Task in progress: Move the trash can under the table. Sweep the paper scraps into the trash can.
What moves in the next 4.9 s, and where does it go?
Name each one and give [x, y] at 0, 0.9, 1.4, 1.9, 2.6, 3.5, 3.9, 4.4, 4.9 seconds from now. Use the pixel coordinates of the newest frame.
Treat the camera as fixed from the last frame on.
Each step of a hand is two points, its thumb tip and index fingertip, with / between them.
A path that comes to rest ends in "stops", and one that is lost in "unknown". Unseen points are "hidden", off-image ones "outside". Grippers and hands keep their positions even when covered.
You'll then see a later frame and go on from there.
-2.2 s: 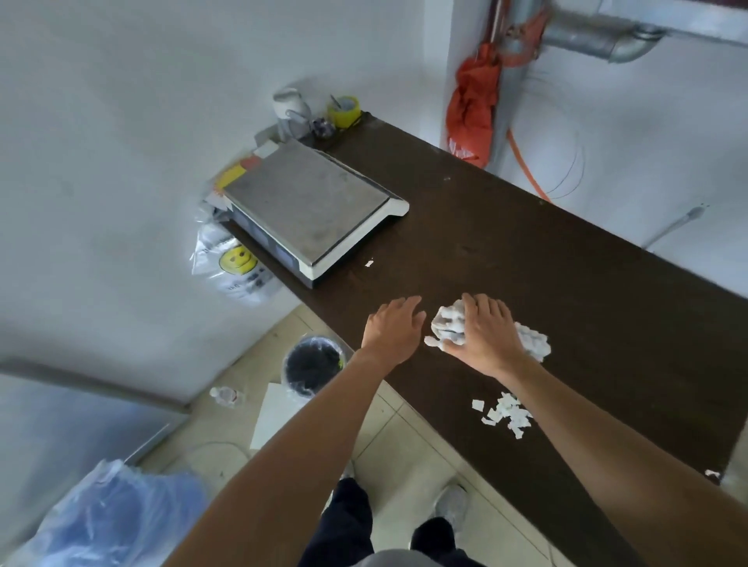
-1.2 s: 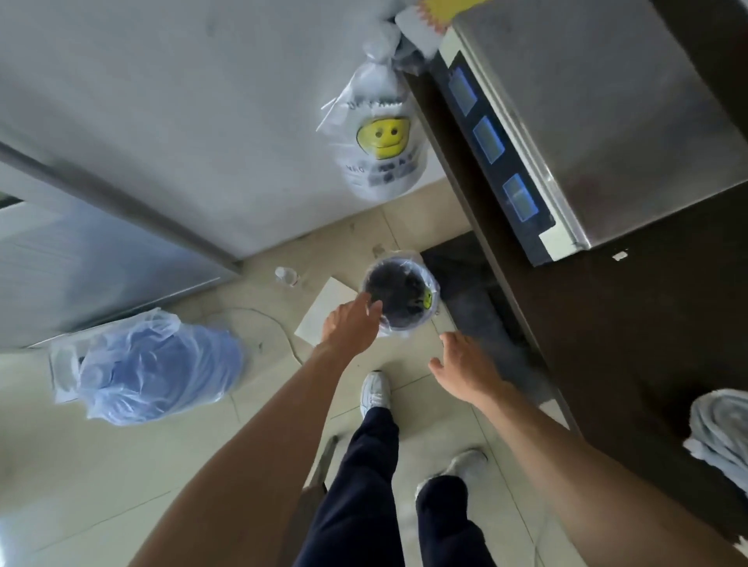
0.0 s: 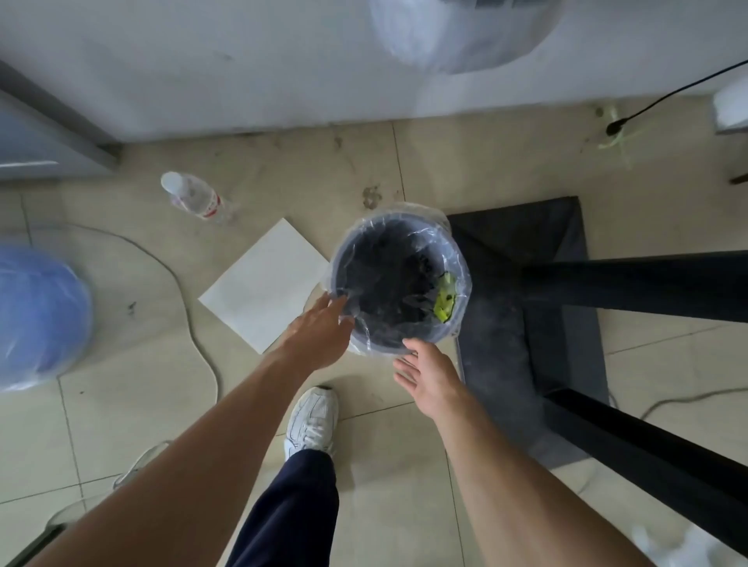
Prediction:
round trash can with clear liner: [397, 281] [429, 318] outside outside outside outside outside outside outside
left hand: [348, 312]/[355, 291] [349, 397]/[313, 304] unknown
right hand: [402, 346]/[400, 348] [518, 445]/[515, 447] unknown

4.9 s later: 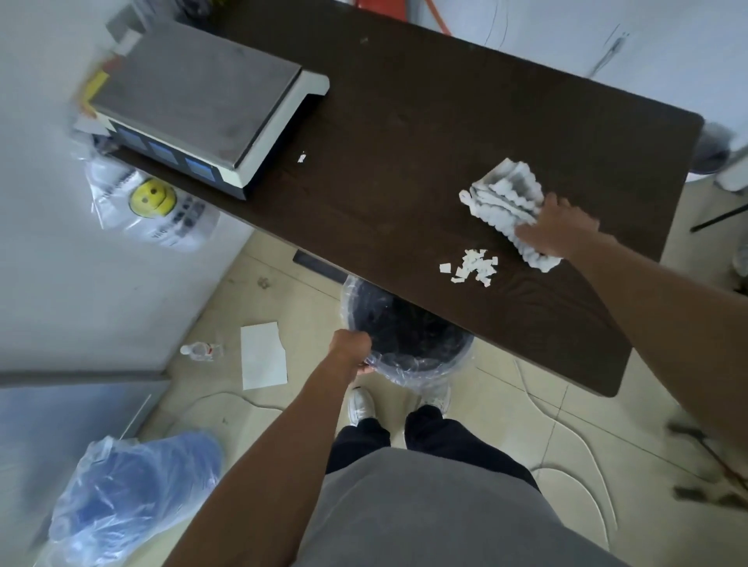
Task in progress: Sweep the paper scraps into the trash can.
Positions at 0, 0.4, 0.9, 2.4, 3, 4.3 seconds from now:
white ribbed rag: [515, 213] [505, 232] [460, 269] [426, 289] [432, 292] [470, 271]
round trash can with clear liner: [408, 327] [402, 325] [396, 332] [412, 341] [415, 342] [416, 350]
pile of white paper scraps: [473, 267] [474, 266] [439, 299] [414, 335] stops
left hand: [365, 347]/[366, 343] [359, 345]/[358, 340] [351, 349]/[353, 345] [367, 348]/[370, 345] [367, 349]/[374, 345] [370, 360]/[376, 356]
right hand: [518, 230]/[550, 202] [500, 249]/[533, 229] [453, 294]/[478, 269] [435, 315]/[447, 288] [434, 324]/[443, 306] [476, 303]/[495, 274]

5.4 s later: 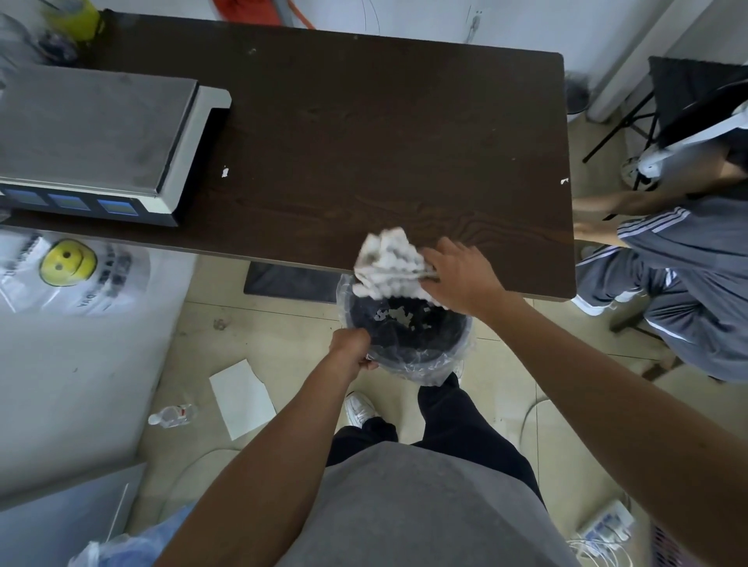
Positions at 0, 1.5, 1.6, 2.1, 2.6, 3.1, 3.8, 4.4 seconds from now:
white ribbed rag: [397, 270] [539, 244] [539, 243] [501, 237] [368, 245] [347, 219] [317, 185] [273, 180]
round trash can with clear liner: [406, 325] [432, 319] [431, 319] [425, 318] [368, 313] [317, 299] [276, 300] [262, 300]
left hand: [365, 347]/[367, 340] [385, 337]/[390, 333] [386, 337]/[390, 332] [381, 339]/[385, 334] [336, 339]/[337, 335] [282, 329]/[282, 326] [238, 335]/[241, 332] [223, 338]/[225, 335]
right hand: [422, 280]/[421, 255] [542, 264]/[566, 256] [541, 264]/[565, 255] [500, 259]/[523, 249] [376, 267]/[387, 245] [346, 232]/[358, 208] [313, 196]/[318, 170] [274, 189]/[276, 165]

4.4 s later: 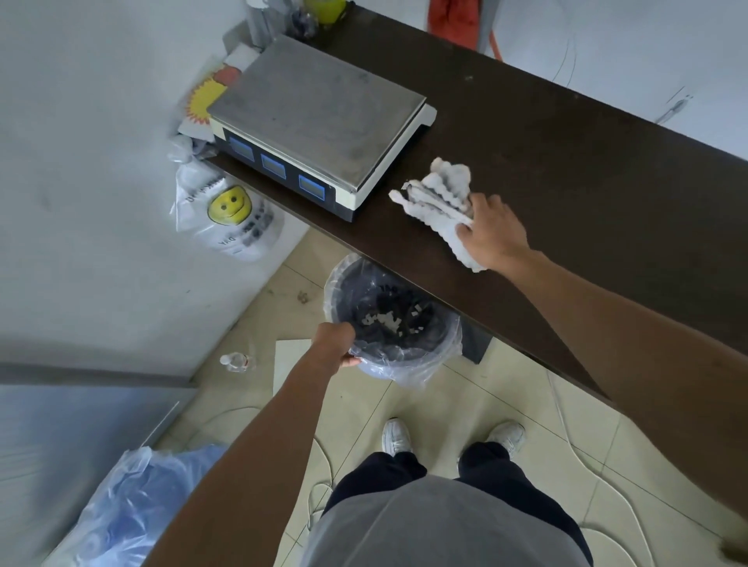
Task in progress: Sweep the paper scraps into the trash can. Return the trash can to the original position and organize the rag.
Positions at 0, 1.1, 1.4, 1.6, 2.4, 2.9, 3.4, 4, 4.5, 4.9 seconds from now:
white ribbed rag: [444, 208] [393, 302] [436, 262] [463, 239] [488, 252] stops
round trash can with clear liner: [393, 318] [409, 339] [424, 347] [429, 351] [378, 361] [299, 345] [289, 333] [310, 330] [315, 334] [317, 336]
left hand: [347, 340]/[346, 334] [371, 368]/[373, 362] [387, 380]/[385, 372] [397, 391]/[394, 385] [354, 413]/[355, 410] [283, 399]/[285, 398] [275, 376]/[277, 380] [294, 361]/[295, 360] [300, 363]/[301, 360] [302, 366]/[301, 362]
right hand: [462, 227]/[471, 204] [437, 304]/[419, 280] [483, 270]/[470, 248] [509, 257]/[498, 223] [422, 295]/[399, 249] [346, 327]/[337, 288] [327, 320]/[336, 313] [343, 322]/[346, 318] [348, 328]/[350, 325] [350, 329]/[350, 325]

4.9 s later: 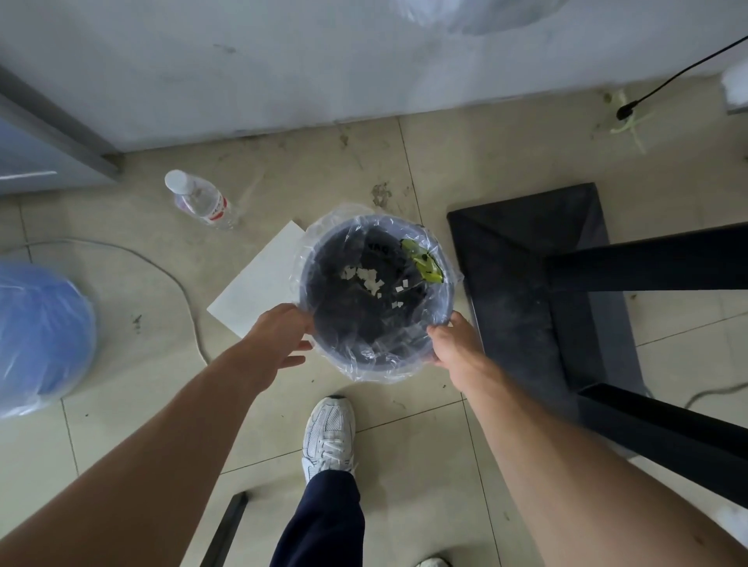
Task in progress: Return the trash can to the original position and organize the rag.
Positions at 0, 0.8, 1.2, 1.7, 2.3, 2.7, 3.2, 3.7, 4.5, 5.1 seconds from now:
round trash can with clear liner: [376, 293] [414, 319] stops
left hand: [311, 327]/[315, 319] [342, 314]/[337, 305] outside unknown
right hand: [433, 329]/[435, 319] [464, 352]/[479, 331] outside/[717, 467] unknown

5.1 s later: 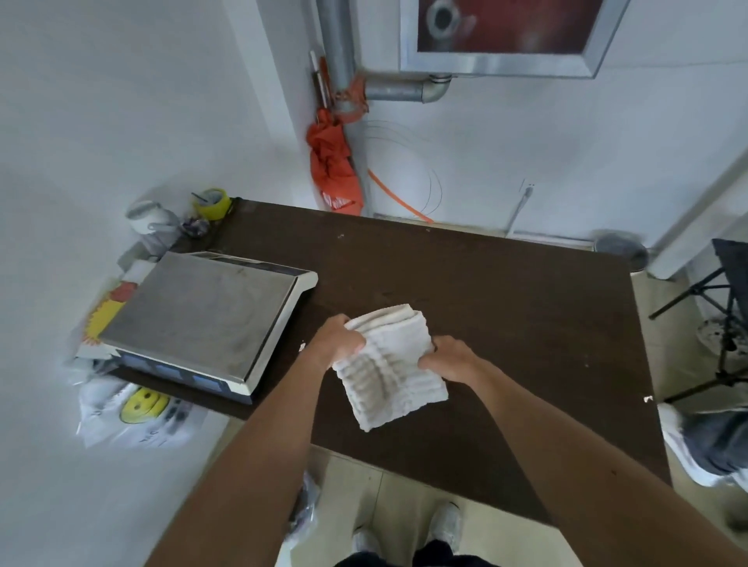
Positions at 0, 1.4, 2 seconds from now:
white ribbed rag: [389, 366] [384, 256] [386, 263]
left hand: [355, 348]/[354, 339] [371, 241]/[374, 221] [376, 264]/[372, 240]
right hand: [424, 365]/[424, 358] [388, 244]/[396, 224] [387, 258]/[404, 241]

